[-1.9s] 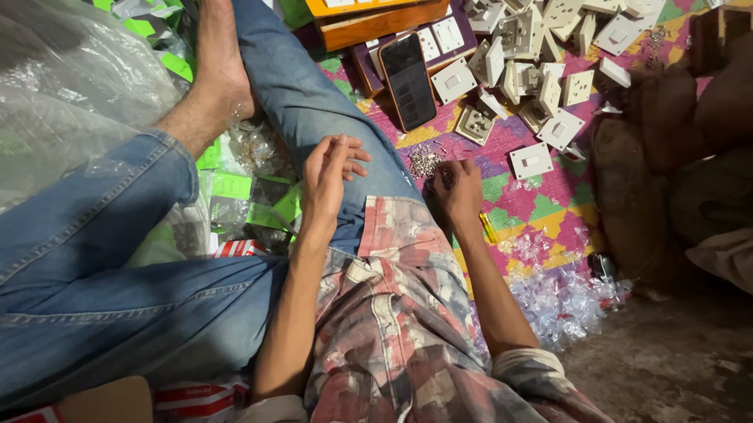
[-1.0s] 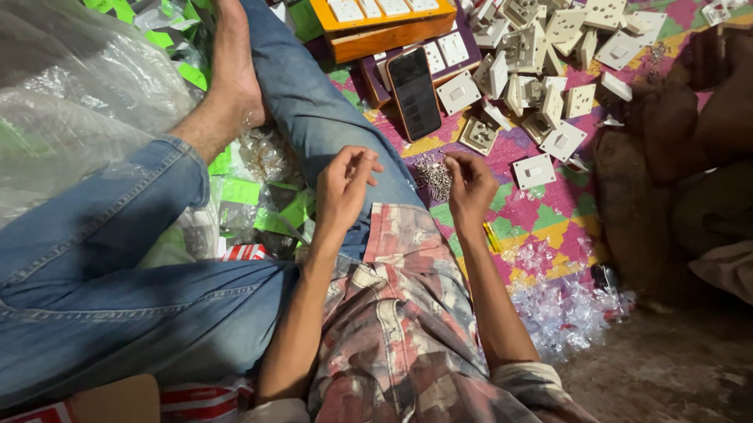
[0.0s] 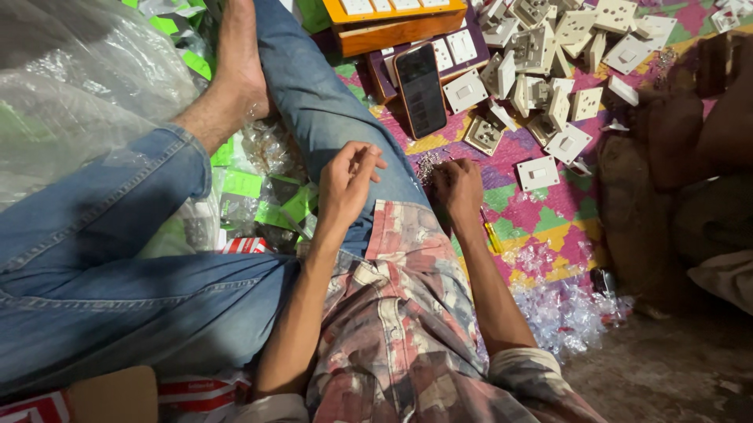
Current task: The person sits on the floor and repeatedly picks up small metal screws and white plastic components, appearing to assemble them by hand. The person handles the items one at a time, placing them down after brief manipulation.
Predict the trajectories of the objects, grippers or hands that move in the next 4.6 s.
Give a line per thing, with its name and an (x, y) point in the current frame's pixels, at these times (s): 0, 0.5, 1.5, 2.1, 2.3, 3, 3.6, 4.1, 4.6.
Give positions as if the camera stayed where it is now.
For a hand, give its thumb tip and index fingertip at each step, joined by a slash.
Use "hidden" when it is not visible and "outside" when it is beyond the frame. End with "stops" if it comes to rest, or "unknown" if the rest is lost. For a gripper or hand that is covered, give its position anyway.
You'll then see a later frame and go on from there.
left hand: (374, 149)/(378, 154) (375, 148)/(378, 154) (373, 147)/(370, 142) (364, 145)/(362, 144) stops
right hand: (437, 174)/(439, 168) (434, 169)/(437, 166) (379, 151)/(381, 144) (375, 150)/(376, 138) (371, 152)/(372, 145) (372, 151)/(371, 143) (376, 154)/(383, 139) (379, 148)/(377, 140) (377, 149)/(374, 146)

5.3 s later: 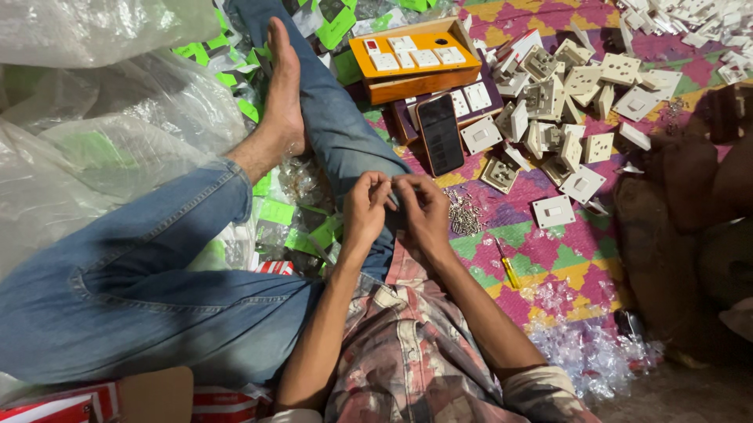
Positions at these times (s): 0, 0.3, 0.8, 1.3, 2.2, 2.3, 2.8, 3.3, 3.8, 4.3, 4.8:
left hand: (388, 181)/(388, 181) (387, 181)/(388, 182) (388, 183)/(388, 183) (390, 183)/(388, 184) (389, 176)/(387, 194) (388, 177)/(388, 195) (382, 176)/(381, 193) stops
right hand: (401, 184)/(398, 180) (407, 184)/(402, 177) (403, 186)/(401, 177) (400, 188)/(399, 183) (398, 192)/(397, 186) (395, 190)/(396, 186) (393, 193)/(393, 188) (391, 195)/(394, 191) (388, 196)/(392, 190) (459, 198)/(465, 197) (462, 204)/(465, 198)

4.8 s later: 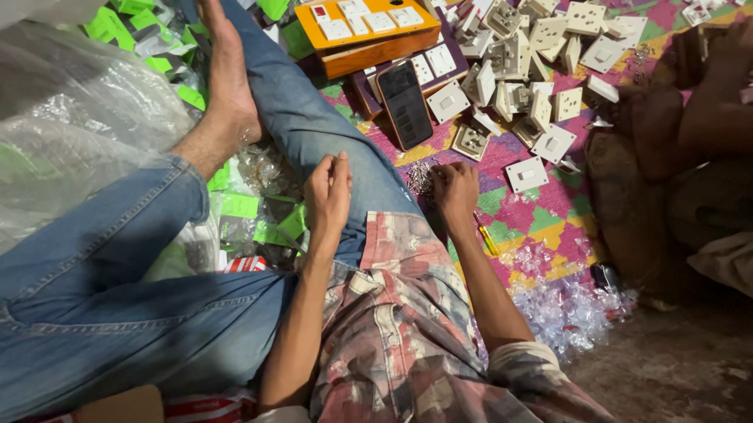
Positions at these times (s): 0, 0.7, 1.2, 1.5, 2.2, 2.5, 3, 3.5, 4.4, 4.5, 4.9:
small metal screw: hidden (380, 159) (368, 166) (364, 163) (362, 165) (362, 165) (363, 168) (363, 168) (363, 168) (362, 168) hidden
left hand: (343, 154)/(348, 178) (373, 169)/(370, 157) (364, 165)/(358, 167) (360, 161)/(356, 170) (358, 160)/(359, 177) (358, 161)/(360, 180) (358, 159)/(362, 186) (359, 161)/(365, 186) (359, 162)/(355, 171) (357, 161)/(353, 176) (356, 160)/(362, 185)
right hand: (435, 174)/(437, 168) (393, 165)/(392, 158) (371, 172)/(370, 167) (369, 171)/(366, 166) (368, 172)/(368, 163) (369, 171)/(366, 167) stops

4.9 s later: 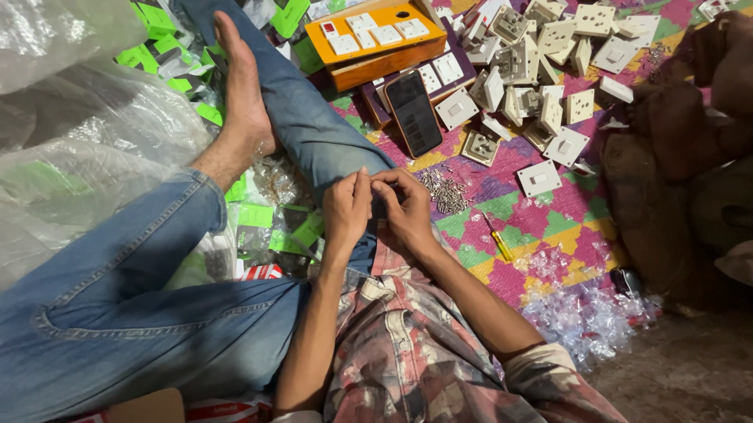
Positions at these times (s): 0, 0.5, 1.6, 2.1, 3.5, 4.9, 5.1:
right hand: (375, 184)/(374, 181) (381, 183)/(379, 178) (451, 181)/(451, 176) (447, 182)/(449, 177) (453, 178)/(460, 168) (378, 187)/(375, 187) (375, 189)/(376, 183)

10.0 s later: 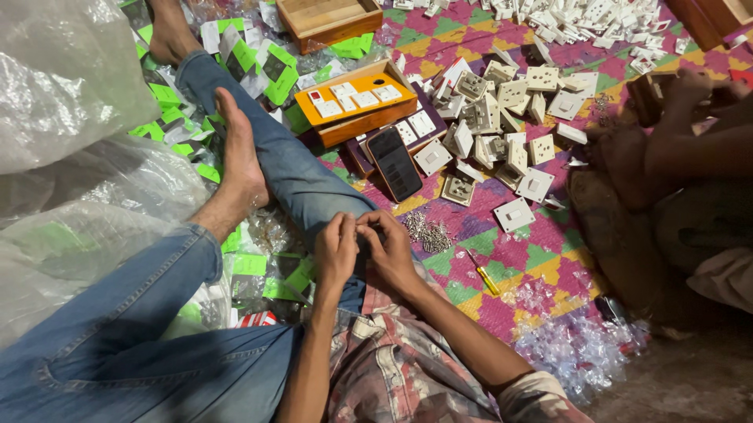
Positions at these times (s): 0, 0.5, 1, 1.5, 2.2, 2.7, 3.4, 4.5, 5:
left hand: (350, 215)/(356, 229) (352, 211)/(358, 232) (352, 211)/(358, 232) (350, 210)/(354, 225) (348, 212)/(354, 233) (351, 214)/(355, 245) (354, 214)/(359, 242) (351, 210)/(356, 234) (352, 209)/(357, 235)
right hand: (360, 227)/(361, 224) (359, 227)/(360, 225) (359, 225)/(361, 224) (357, 228)/(360, 224) (354, 232)/(358, 226) (391, 218)/(392, 217) (424, 237)/(429, 235) (439, 213)/(434, 209) (418, 224)/(417, 216)

